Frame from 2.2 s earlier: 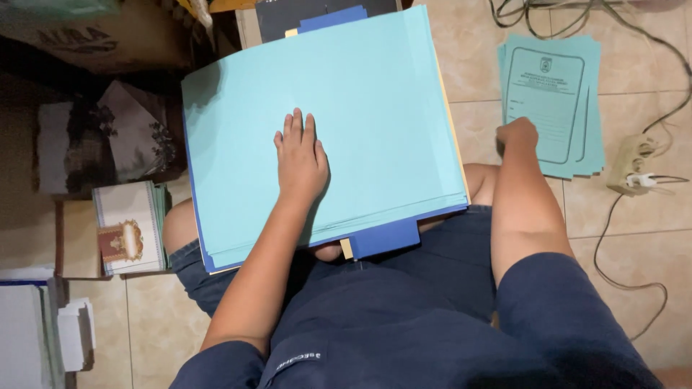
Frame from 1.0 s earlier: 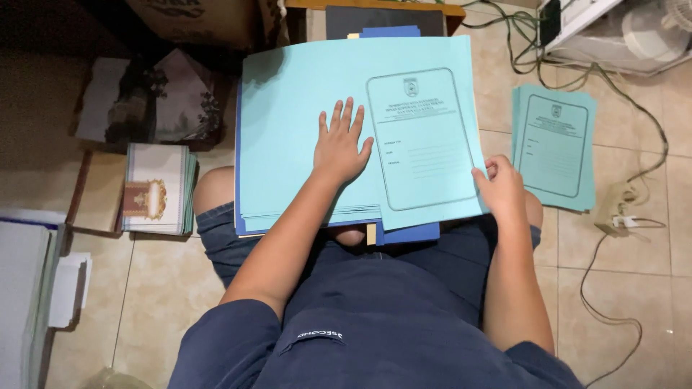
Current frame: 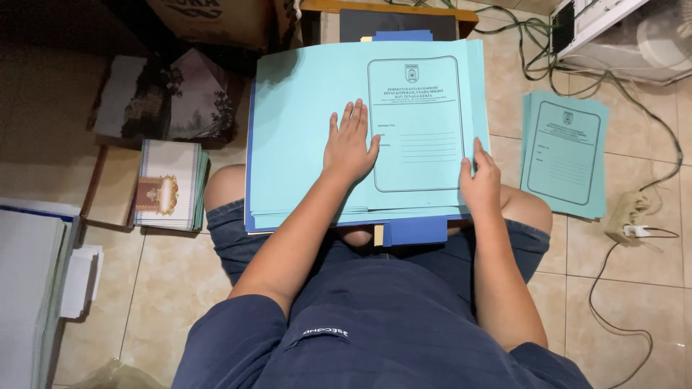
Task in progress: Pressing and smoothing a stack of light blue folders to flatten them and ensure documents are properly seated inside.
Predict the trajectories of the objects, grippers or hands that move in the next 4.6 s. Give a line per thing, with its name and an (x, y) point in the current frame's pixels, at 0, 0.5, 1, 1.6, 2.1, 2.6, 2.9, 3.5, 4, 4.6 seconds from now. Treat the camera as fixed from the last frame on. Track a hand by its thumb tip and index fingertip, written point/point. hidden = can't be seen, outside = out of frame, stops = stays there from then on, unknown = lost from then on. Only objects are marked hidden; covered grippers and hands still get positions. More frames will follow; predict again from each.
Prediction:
light blue printed folder: (417, 125) (419, 116) (363, 124) (379, 128) (379, 128) (379, 128) (379, 128) (379, 128) (372, 124) (371, 124)
left hand: (378, 135)/(364, 109) (372, 132)/(366, 107) (364, 106)/(364, 87) (373, 88)/(362, 62) (380, 185)/(375, 155) (377, 78)/(360, 54) (380, 127)/(371, 102) (382, 118)/(374, 94) stops
right hand: (466, 160)/(476, 140) (490, 127)/(470, 120) (364, 169)/(366, 135) (403, 157)/(390, 135) (403, 151)/(392, 130) (401, 154)/(390, 132) (398, 148)/(391, 128) (451, 162)/(470, 152) (455, 152)/(483, 139) (473, 156)/(482, 143)

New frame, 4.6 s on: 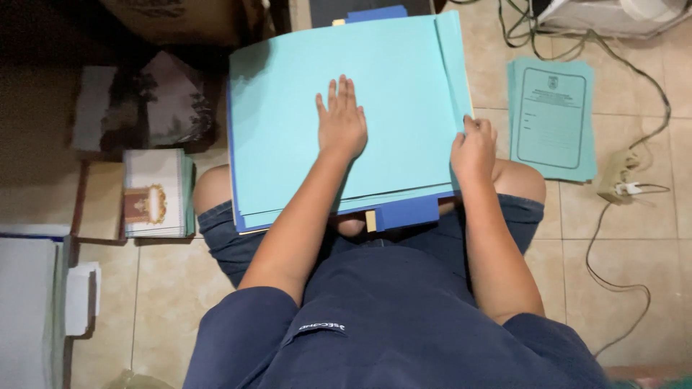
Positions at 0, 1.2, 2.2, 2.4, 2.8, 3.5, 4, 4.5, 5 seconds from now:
left hand: (360, 108)/(350, 84) (380, 115)/(351, 82) (369, 116)/(347, 83) (370, 113)/(347, 82) (371, 113)/(347, 84) (367, 107)/(341, 80) (366, 110)/(340, 77) (363, 105)/(337, 80) (359, 152)/(349, 124)
right hand: (460, 134)/(468, 118) (420, 102)/(436, 75) (419, 61)/(433, 31) (438, 146)/(450, 115) (426, 108)/(437, 80) (430, 139)/(440, 110) (416, 52)/(430, 22) (416, 97)/(430, 74) (419, 107)/(437, 84)

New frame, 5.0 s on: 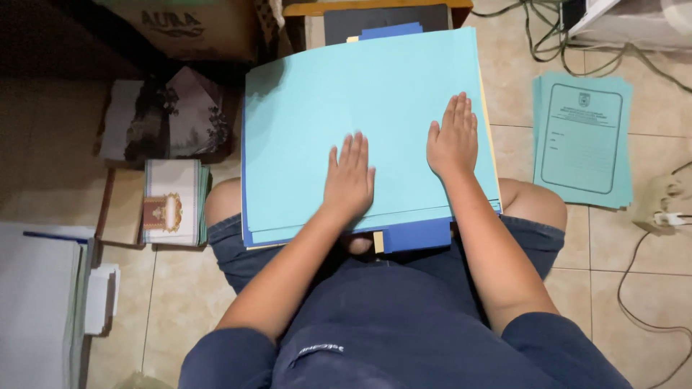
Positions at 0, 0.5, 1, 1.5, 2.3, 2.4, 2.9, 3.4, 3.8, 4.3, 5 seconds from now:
light blue printed folder: (581, 138) (581, 138) (581, 138) (581, 138) (583, 129) (585, 129) (584, 126) (489, 105) (447, 134) (446, 130) (415, 114)
left hand: (373, 168)/(364, 140) (361, 87)/(342, 61) (365, 133)/(352, 107) (370, 114)/(355, 88) (377, 135)/(368, 110) (377, 136)/(368, 111) (378, 134)/(370, 109) (372, 134)/(366, 108) (385, 134)/(375, 107) (378, 129)/(361, 105) (381, 131)/(364, 104)
right hand: (436, 123)/(455, 99) (436, 123)/(459, 95) (430, 123)/(449, 98) (433, 127)/(452, 103) (553, 170)/(563, 167) (528, 174)/(559, 171) (555, 168)/(553, 171) (459, 163)/(460, 155) (490, 189)/(518, 177) (504, 197)/(517, 182) (484, 167)/(490, 147)

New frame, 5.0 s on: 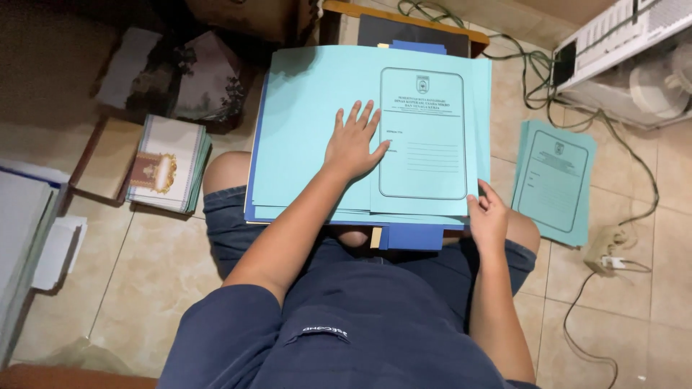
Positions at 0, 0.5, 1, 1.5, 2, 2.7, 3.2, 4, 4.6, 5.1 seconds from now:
light blue printed folder: (423, 134) (423, 133) (423, 131) (422, 131) (422, 130) (419, 108) (373, 130) (377, 138) stops
left hand: (389, 142)/(379, 113) (387, 141)/(378, 112) (386, 141)/(377, 115) (385, 141)/(376, 115) (386, 140)/(377, 113) (372, 134)/(375, 112) (256, 79)/(278, 69) (378, 117)/(375, 92) (377, 125)/(374, 100) (386, 146)/(383, 120)
right hand: (470, 198)/(480, 181) (474, 197)/(481, 182) (472, 195)/(482, 177) (466, 189)/(466, 180) (465, 182)/(477, 178) (395, 163)/(401, 139) (367, 183)/(383, 135) (385, 159)/(389, 133) (389, 156)/(389, 132) (395, 157)/(392, 134)

